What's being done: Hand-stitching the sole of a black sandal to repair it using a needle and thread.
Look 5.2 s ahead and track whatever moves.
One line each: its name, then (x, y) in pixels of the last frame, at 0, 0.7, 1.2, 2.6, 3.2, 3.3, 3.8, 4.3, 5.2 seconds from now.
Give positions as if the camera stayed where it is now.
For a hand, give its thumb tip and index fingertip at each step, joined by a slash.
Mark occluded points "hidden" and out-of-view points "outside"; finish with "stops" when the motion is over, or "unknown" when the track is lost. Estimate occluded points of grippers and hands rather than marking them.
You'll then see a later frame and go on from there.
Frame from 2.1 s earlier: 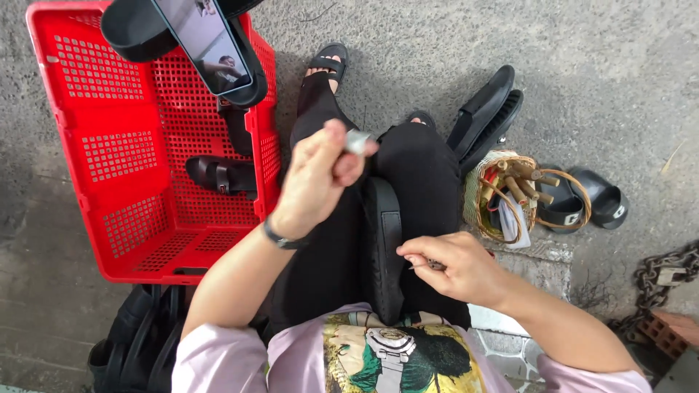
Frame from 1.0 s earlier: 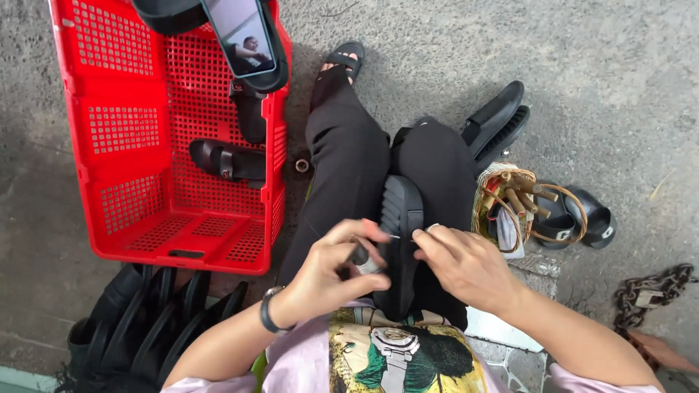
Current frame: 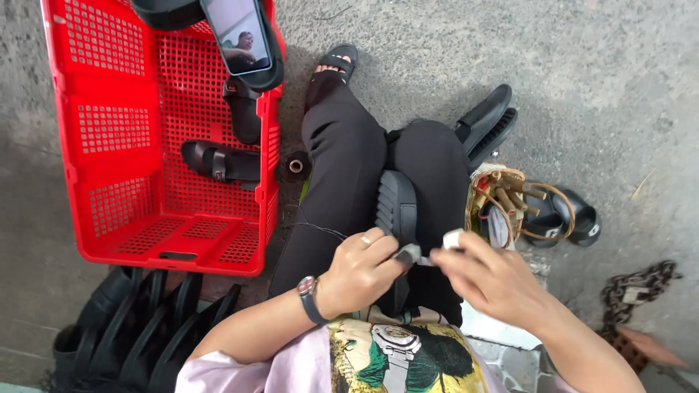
stitching awl needle: (439, 260) (455, 264) (438, 248) (415, 229) (435, 235) (437, 255) (449, 269) (456, 259) (420, 225)
black sewing thread: (324, 229) (388, 231) (383, 204) (304, 233) (329, 220) (329, 218) (325, 216) (396, 237) (312, 203)
left hand: (405, 258)/(406, 257) (395, 237)/(387, 252) (340, 101)/(364, 136) (384, 244)/(381, 220) (408, 248)/(396, 260) (406, 250)/(393, 260) (401, 249)/(381, 261) (388, 226)/(383, 241) (388, 240)/(364, 220)
right hand: (453, 264)/(437, 248) (442, 260)/(433, 261) (434, 246)/(423, 228) (418, 242)/(407, 219) (446, 246)/(430, 230) (462, 261)/(450, 242) (479, 266)/(458, 251) (440, 252)/(430, 251) (436, 233)/(405, 216)

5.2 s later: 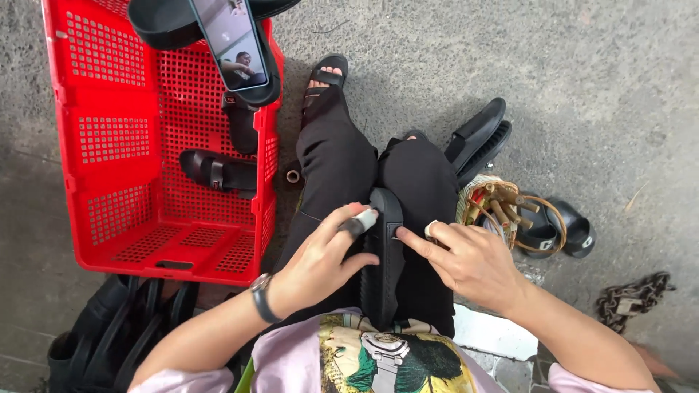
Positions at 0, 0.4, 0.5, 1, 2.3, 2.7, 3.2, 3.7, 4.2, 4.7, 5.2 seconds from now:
black sandal with ridged sole: (382, 257) (382, 259) (381, 259) (376, 255) (394, 245) (391, 246) (371, 253) stops
stitching awl needle: (413, 239) (411, 242) (413, 244) (400, 242) (422, 240) (426, 255) (428, 268) (415, 256) (403, 232) stops
black sewing thread: (308, 216) (308, 216) (308, 216) hidden (327, 235) (321, 236) (369, 246) (354, 218) hidden hidden hidden
left hand: (382, 253)/(358, 235) (387, 258)/(364, 231) (387, 261)/(363, 233) (383, 258)/(366, 228) (405, 252)/(393, 256) (399, 259)/(387, 261) (367, 245)/(362, 255) (317, 137)/(349, 170) (373, 245)/(353, 221) (383, 251)/(352, 222) (378, 251)/(352, 228)
right hand: (429, 246)/(398, 230) (433, 252)/(399, 232) (434, 254)/(400, 234) (413, 250)/(393, 235) (428, 246)/(420, 235) (449, 257)/(439, 250) (415, 260)/(405, 257) (411, 255)/(401, 236) (423, 242)/(390, 225) (405, 247)/(396, 229) (418, 238)/(386, 224)

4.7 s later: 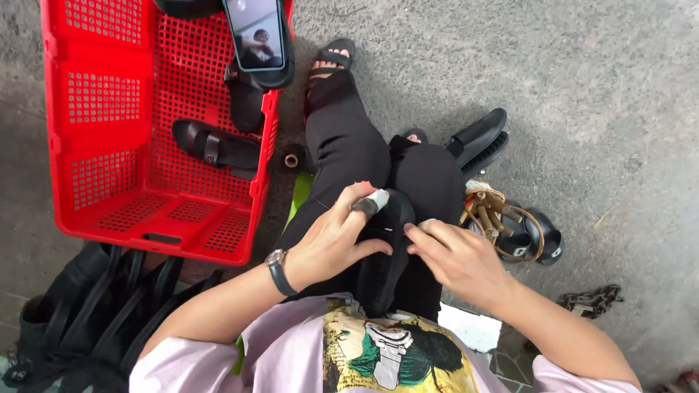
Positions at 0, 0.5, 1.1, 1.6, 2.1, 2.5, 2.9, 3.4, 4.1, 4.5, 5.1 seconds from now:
black sandal with ridged sole: (384, 253) (379, 249) (383, 249) (383, 249) (397, 234) (397, 239) (394, 250) (394, 250) (382, 248) (379, 247) (388, 237)
stitching awl needle: (413, 233) (413, 230) (410, 230) (418, 229) (432, 256) (473, 231) (446, 270) (415, 227) (405, 223) (404, 222) (433, 241)
black sewing thread: hidden hidden (303, 225) (306, 221) (334, 215) (332, 215) (400, 237) (350, 193) (354, 209) (359, 220) (326, 212)
left hand: (395, 249)/(368, 217) (391, 248)/(367, 223) (372, 230)/(374, 214) (376, 233)/(371, 215) (408, 247)/(400, 254) (401, 249)/(382, 251) (395, 230)/(402, 243) (311, 138)/(305, 146) (387, 235)/(360, 217) (366, 232)/(370, 216) (399, 235)/(392, 240)
right hand: (414, 247)/(408, 228) (427, 239)/(397, 222) (409, 239)/(407, 220) (415, 240)/(404, 221) (450, 257)/(432, 242) (482, 243)/(473, 216) (434, 253)/(425, 256) (426, 236)/(408, 213) (415, 229)/(397, 212) (409, 230)/(400, 211) (454, 248)/(423, 238)

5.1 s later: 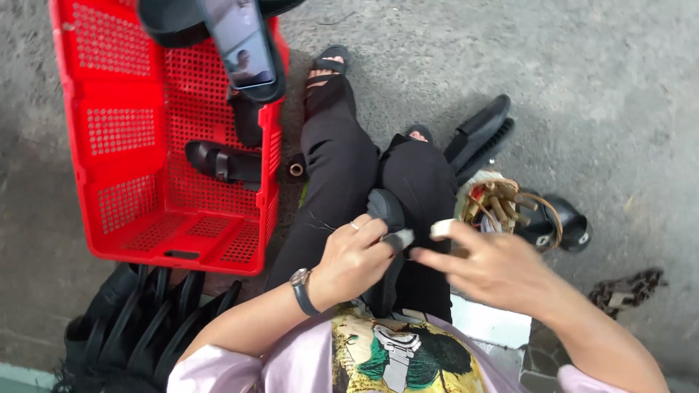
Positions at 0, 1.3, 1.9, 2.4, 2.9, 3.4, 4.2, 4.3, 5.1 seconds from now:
stitching awl needle: (433, 247) (416, 240) (431, 257) (431, 239) (409, 229) stops
black sewing thread: (321, 224) (319, 223) (376, 235) (383, 191) hidden hidden (300, 223) (300, 223) (305, 225)
left hand: (396, 243)/(388, 248) (391, 266)/(374, 268) (380, 235)/(362, 244) (377, 90)/(404, 118) (339, 225)/(337, 192) (382, 248)/(359, 221) (370, 230)/(368, 220) (378, 241)/(370, 227) (373, 248)/(366, 234)
right hand: (455, 254)/(422, 245) (427, 245)/(417, 239) (420, 251)/(410, 246) (417, 235)/(404, 233) (427, 239)/(395, 221) (423, 242)/(396, 222) (409, 230)/(402, 218) (408, 234)/(401, 219) (406, 241)/(397, 221)

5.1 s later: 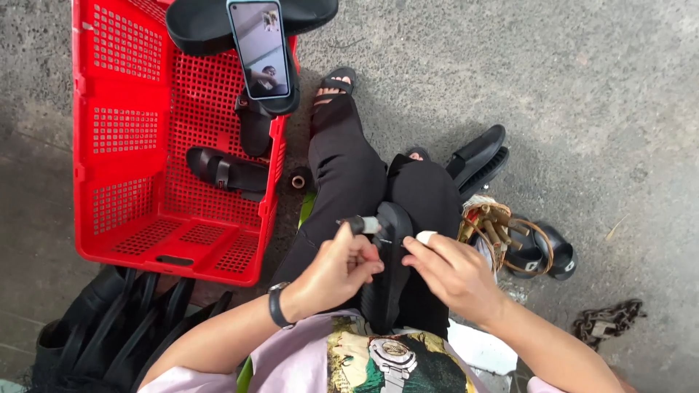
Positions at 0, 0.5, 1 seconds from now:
black sandal with ridged sole: (388, 267) (394, 260) (403, 259)
stitching awl needle: (413, 247) (465, 263) (431, 240)
black sewing thread: (312, 238) (326, 236) (333, 234)
left hand: (379, 262)/(373, 249) (403, 258)/(394, 233) (390, 260)/(392, 239)
right hand: (412, 257)/(405, 237) (493, 277)/(461, 245) (437, 238)/(434, 223)

